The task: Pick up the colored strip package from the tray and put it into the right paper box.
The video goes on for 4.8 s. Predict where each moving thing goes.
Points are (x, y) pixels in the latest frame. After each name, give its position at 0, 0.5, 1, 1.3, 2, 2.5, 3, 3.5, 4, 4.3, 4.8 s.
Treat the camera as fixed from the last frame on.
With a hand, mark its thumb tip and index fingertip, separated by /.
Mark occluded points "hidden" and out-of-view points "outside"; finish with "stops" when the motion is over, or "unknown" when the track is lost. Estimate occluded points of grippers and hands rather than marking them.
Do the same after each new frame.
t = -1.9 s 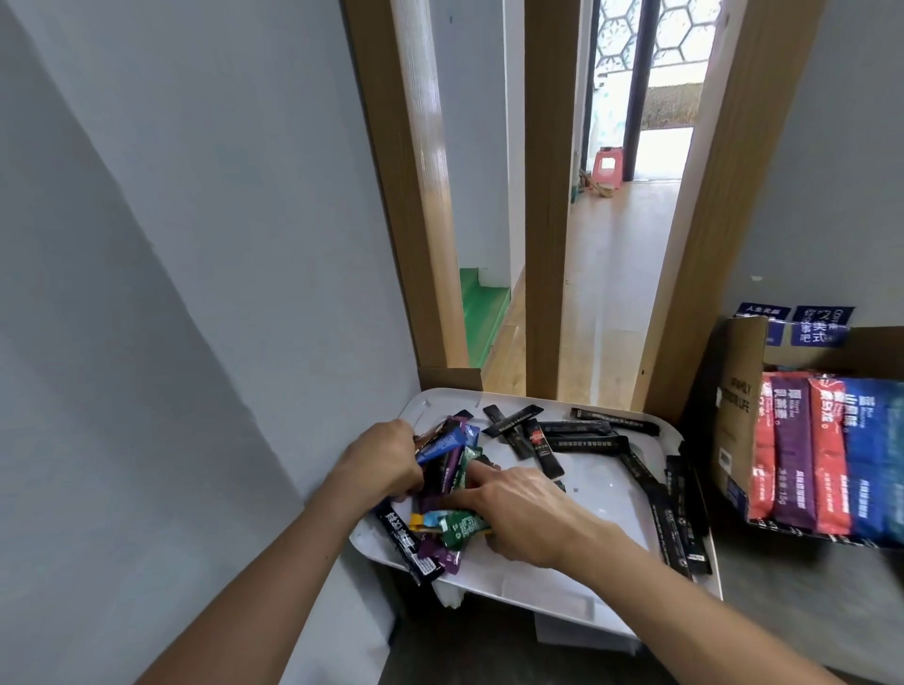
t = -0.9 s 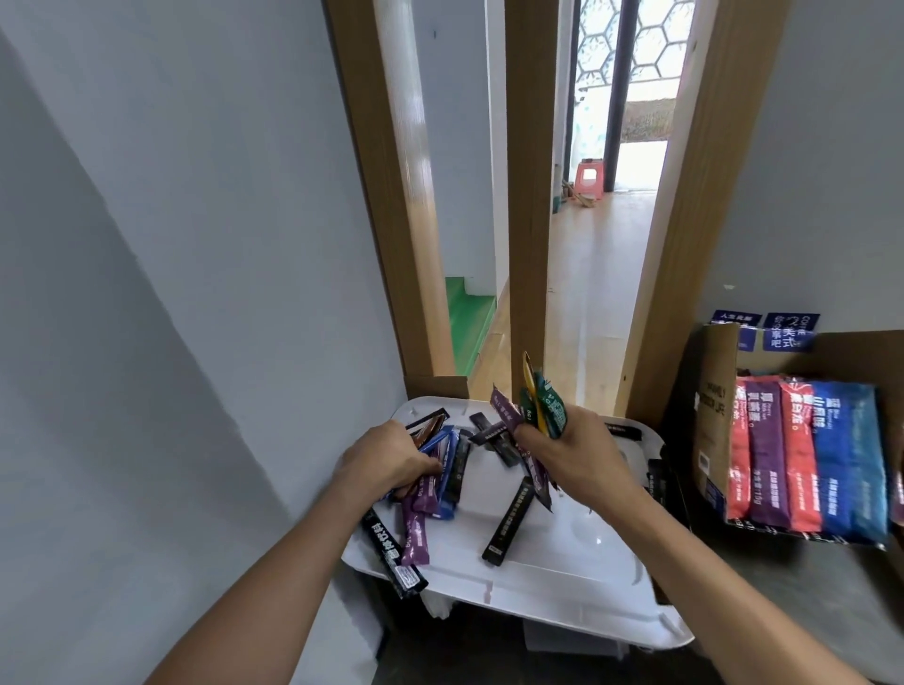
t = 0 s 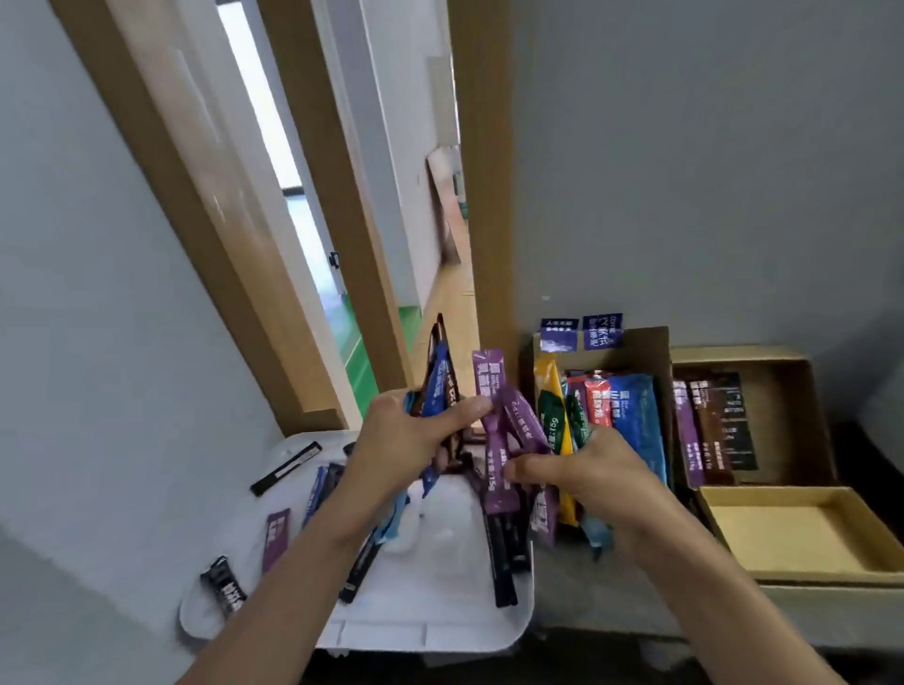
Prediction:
bunch of green, yellow, teal and purple stick packets: (559, 441) (797, 445) (768, 401) (804, 407) (874, 424) outside (812, 372) (835, 407) (838, 408) (824, 404) outside
bunch of blue, brown and purple stick packets: (432, 410) (660, 376) (709, 410) (721, 413) (763, 359) (742, 395) (735, 416) (738, 411) (748, 363) (741, 369) (752, 394)
left hand: (487, 401)/(459, 430) (700, 361)/(686, 385) (756, 380)/(722, 380) (766, 389)/(741, 390) (812, 335)/(786, 370) (773, 359)/(768, 384) (774, 393)/(758, 411) (776, 389)/(766, 394) (792, 348)/(784, 368) (773, 345)/(775, 368) (785, 364)/(793, 391)
right hand: (509, 476)/(512, 456) (742, 465)/(748, 439) (758, 430)/(787, 418) (765, 424)/(792, 408) (838, 428)/(812, 416) outside/(845, 355) (770, 382)/(798, 373) (795, 416)/(787, 397) (806, 423)/(806, 407) (794, 415)/(803, 405) (865, 343)/(874, 355)

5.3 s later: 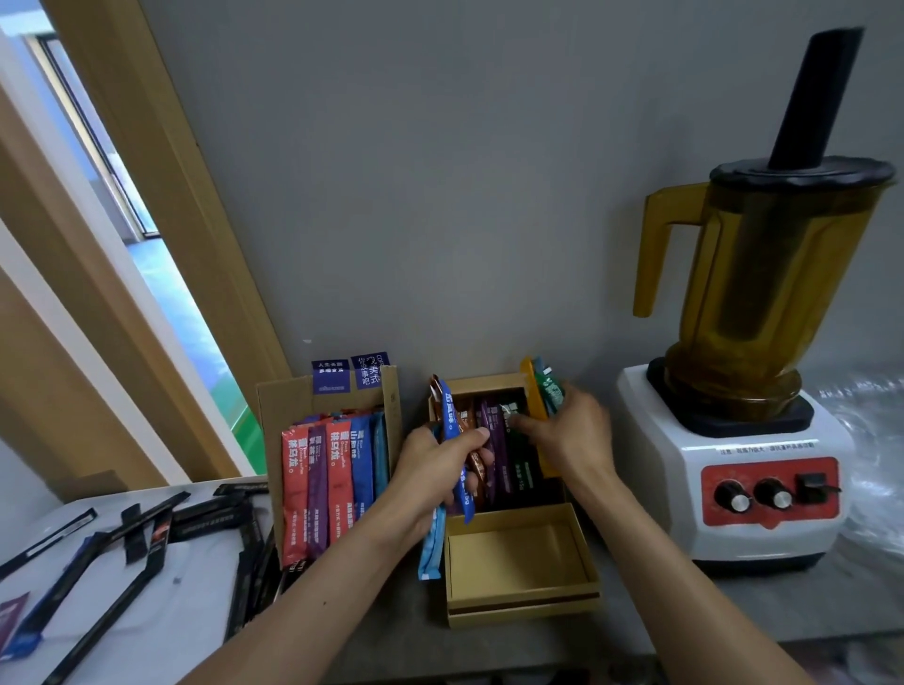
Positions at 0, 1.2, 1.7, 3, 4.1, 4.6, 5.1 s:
bunch of green, yellow, teal and purple stick packets: (542, 401) (556, 423) (549, 444) (531, 421) (520, 430) (531, 426) (522, 428)
bunch of blue, brown and purple stick packets: (451, 452) (466, 415) (473, 413) (451, 400) (441, 391) (454, 438) (455, 441)
left hand: (485, 429)/(487, 447) (495, 395)/(498, 406) (513, 398)/(508, 411) (482, 383)/(485, 391) (470, 378)/(474, 392) (479, 420)/(478, 419) (479, 418)/(477, 425)
right hand: (511, 416)/(533, 405) (534, 440)/(561, 422) (508, 444)/(512, 437) (524, 434)/(530, 423) (534, 434)/(512, 437) (526, 415)/(534, 387) (508, 454)/(511, 422)

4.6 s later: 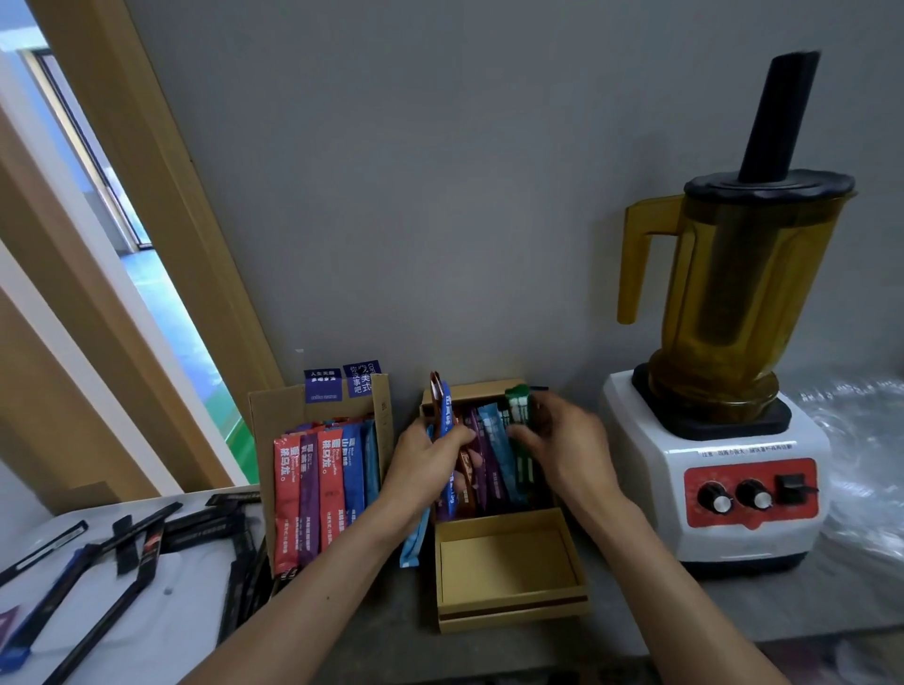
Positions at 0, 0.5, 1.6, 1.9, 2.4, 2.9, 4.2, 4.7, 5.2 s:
bunch of blue, brown and purple stick packets: (444, 445) (445, 448) (446, 437) (446, 447) (449, 438) (418, 424) (442, 438) (421, 434) (456, 431)
left hand: (469, 427)/(467, 426) (468, 425)/(466, 432) (477, 408)/(463, 409) (462, 424)/(460, 419) (468, 408)/(464, 408) (422, 393)/(429, 370) (449, 385)/(452, 377) (411, 376)/(430, 346) (437, 383)/(457, 368)
right hand: (515, 421)/(523, 393) (497, 460)/(501, 428) (494, 465)/(500, 451) (495, 475)/(503, 453) (478, 480)/(500, 468) (459, 482)/(469, 471) (483, 451)/(473, 462) (446, 476)/(449, 465) (467, 469)/(479, 452)

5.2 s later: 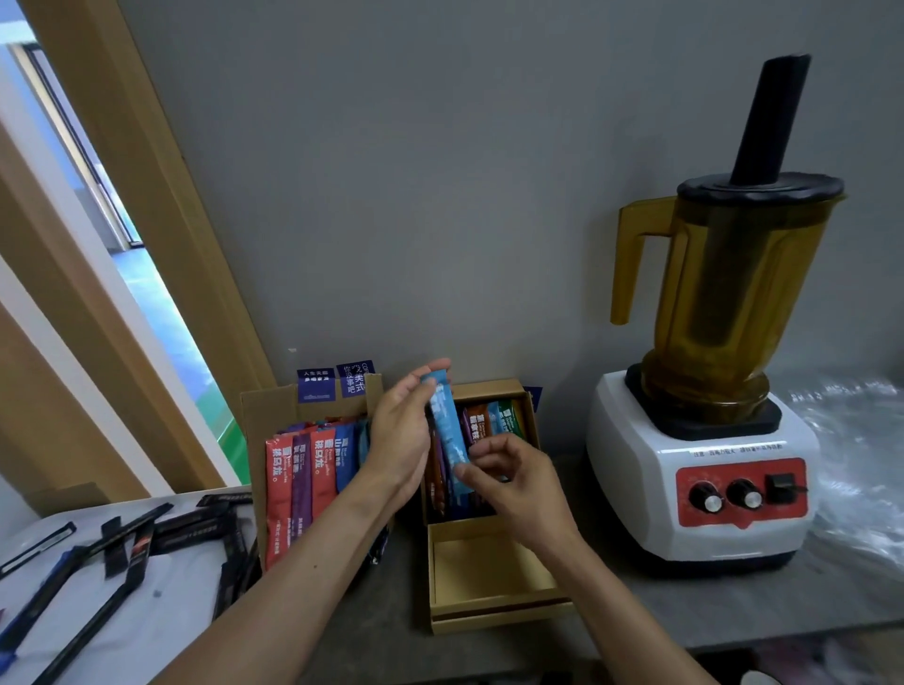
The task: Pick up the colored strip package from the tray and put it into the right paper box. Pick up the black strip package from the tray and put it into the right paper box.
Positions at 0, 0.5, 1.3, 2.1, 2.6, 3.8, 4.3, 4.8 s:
bunch of blue, brown and purple stick packets: (451, 431) (456, 442) (443, 450) stops
purple stick packet: outside outside outside outside outside outside (212, 497) (431, 448)
blue stick packet: (34, 610) (34, 610) (34, 610) (34, 610) (12, 613) outside (304, 507) (463, 460)
black stick packet with white lettering: hidden hidden hidden outside outside outside (107, 560) (392, 471)
left hand: (431, 383)/(451, 368) (440, 390)/(440, 365) (407, 429)/(420, 427) (137, 519)/(149, 525) outside outside (209, 506)/(221, 474) (436, 447)/(429, 428)
right hand: (461, 469)/(473, 453) (464, 482)/(473, 469) (445, 486)/(460, 469) (175, 519)/(190, 515) outside outside/(7, 615) (304, 522)/(322, 507) (468, 460)/(477, 452)

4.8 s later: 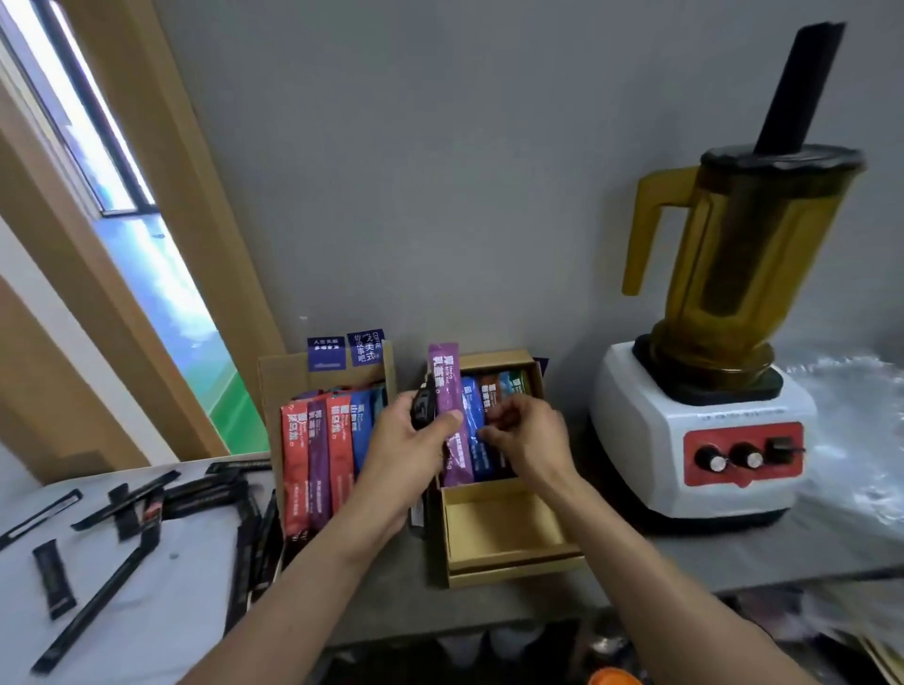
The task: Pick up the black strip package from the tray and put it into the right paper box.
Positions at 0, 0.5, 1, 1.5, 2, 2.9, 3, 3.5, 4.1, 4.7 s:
purple stick packet: (451, 412) (498, 411) (492, 418) stops
black stick packet with white lettering: (422, 431) (466, 441) (474, 412) (507, 392) (527, 408) (516, 416) stops
small bunch of black stick packets: hidden hidden hidden hidden hidden hidden hidden hidden (52, 540) (64, 574)
large bunch of black stick packets: (233, 504) (233, 504) (233, 504) (233, 504) (233, 504) (233, 504) (233, 504) (233, 504) (227, 520) (197, 517)
left hand: (457, 411)/(449, 394) (500, 409)/(478, 386) (463, 378)/(462, 367) (481, 373)/(467, 352) (487, 446)/(507, 446) (504, 439)/(505, 403) (503, 431)/(503, 401) (219, 467)/(217, 466) (30, 540)/(44, 514) (41, 577)/(67, 545)
right hand: (481, 427)/(490, 419) (513, 434)/(518, 421) (503, 440)/(512, 423) (534, 422)/(533, 417) (539, 411)/(533, 400) (525, 437)/(523, 422) (522, 422)/(524, 411) (279, 483)/(285, 462) (228, 572)/(254, 522) (218, 559)/(232, 517)

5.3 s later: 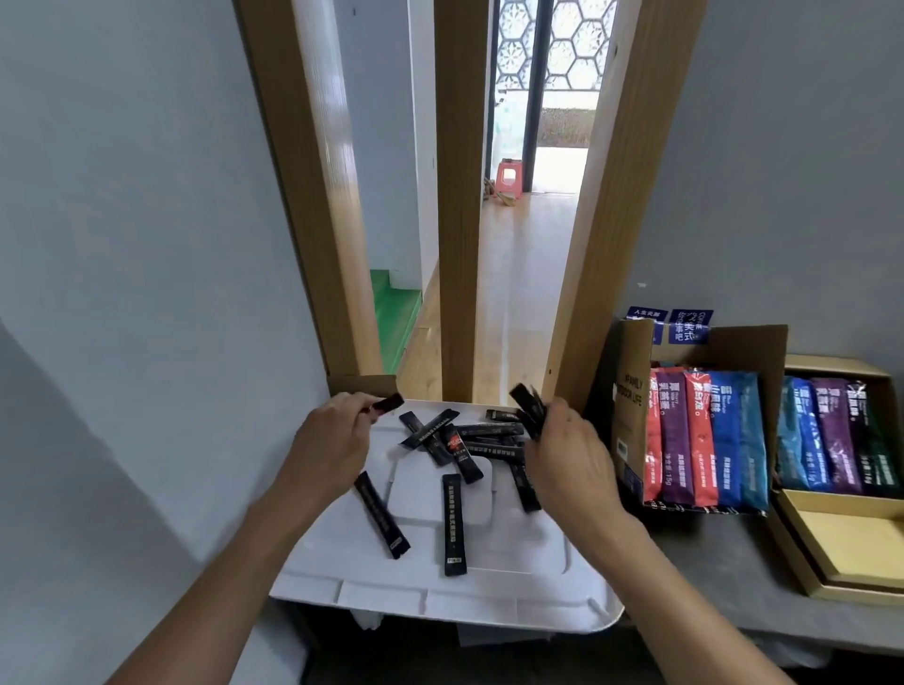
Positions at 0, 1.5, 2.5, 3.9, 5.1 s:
small bunch of black stick packets: (374, 459) (383, 517) (440, 466) (841, 476) (860, 442)
large bunch of black stick packets: (531, 431) (478, 461) (544, 476) (902, 500) outside
left hand: (358, 409)/(379, 406) (361, 516)/(388, 485) (441, 475)/(453, 494) (879, 504)/(874, 505) outside/(885, 457)
right hand: (537, 434)/(539, 425) (469, 470)/(484, 438) (525, 455)/(521, 458) outside outside

